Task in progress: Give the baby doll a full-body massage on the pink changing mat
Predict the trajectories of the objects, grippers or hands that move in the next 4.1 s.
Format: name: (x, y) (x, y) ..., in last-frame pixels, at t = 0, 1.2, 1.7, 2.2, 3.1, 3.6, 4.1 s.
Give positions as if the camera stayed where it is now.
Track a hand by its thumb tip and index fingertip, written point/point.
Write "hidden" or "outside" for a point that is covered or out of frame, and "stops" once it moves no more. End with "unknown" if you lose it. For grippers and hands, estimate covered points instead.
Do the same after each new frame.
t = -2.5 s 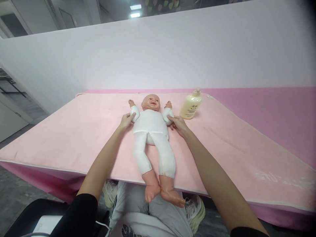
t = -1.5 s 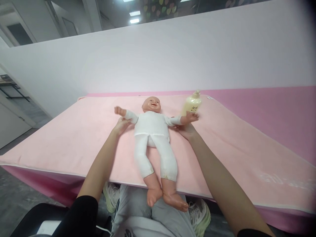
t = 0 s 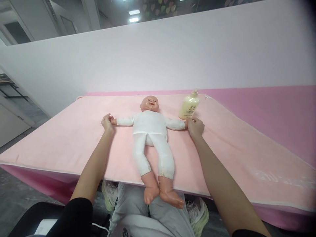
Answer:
left hand: (109, 116)/(110, 115) (106, 117)/(106, 116) (107, 117)/(107, 115) (116, 118)/(118, 115) (152, 181)/(161, 178) (145, 151)/(148, 153) (133, 127)/(138, 121)
right hand: (189, 121)/(188, 120) (193, 120)/(192, 120) (195, 119)/(192, 121) (195, 118)/(195, 120) (174, 116)/(177, 118) (178, 117)/(182, 116) (176, 115)/(185, 111)

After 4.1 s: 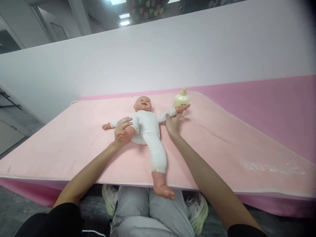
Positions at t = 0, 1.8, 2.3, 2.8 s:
left hand: (126, 129)/(131, 122) (138, 130)/(137, 120) unknown
right hand: (167, 114)/(176, 109) (157, 120)/(158, 115) (169, 113)/(170, 112) (170, 114)/(175, 110)

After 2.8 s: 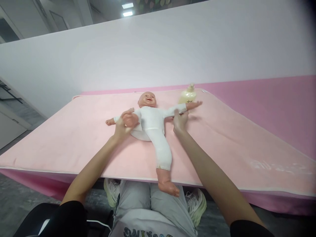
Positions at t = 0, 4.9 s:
left hand: (138, 124)/(134, 113) (133, 129)/(133, 121)
right hand: (176, 110)/(180, 106) (167, 110)/(169, 107)

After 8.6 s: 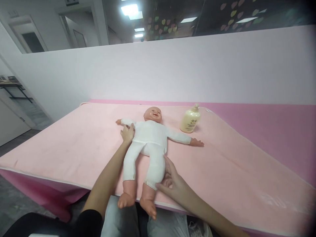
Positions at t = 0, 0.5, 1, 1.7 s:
right hand: (157, 184)/(163, 155) (152, 179)/(142, 175) (180, 143)/(188, 129) (165, 148)/(172, 134)

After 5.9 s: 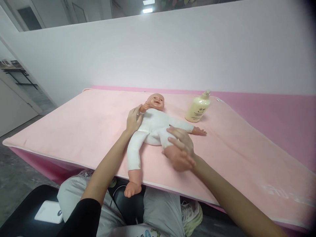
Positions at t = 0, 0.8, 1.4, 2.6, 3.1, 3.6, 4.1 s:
left hand: (143, 114)/(142, 105) (122, 111)/(117, 110) stops
right hand: (167, 151)/(166, 140) (167, 162)/(157, 156) (167, 135)/(166, 136) (167, 135)/(165, 135) (167, 135)/(165, 135) (167, 135)/(166, 136) (171, 132)/(172, 131)

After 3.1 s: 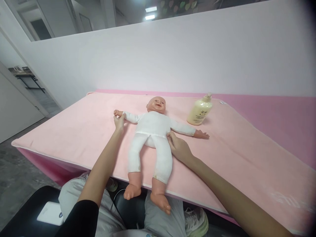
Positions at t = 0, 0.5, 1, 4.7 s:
left hand: (125, 114)/(119, 113) (125, 114)/(119, 113) (125, 114)/(120, 113) (115, 114)/(117, 117)
right hand: (168, 137)/(166, 138) (168, 138)/(167, 139) (172, 135)/(174, 134) (194, 126)/(196, 125)

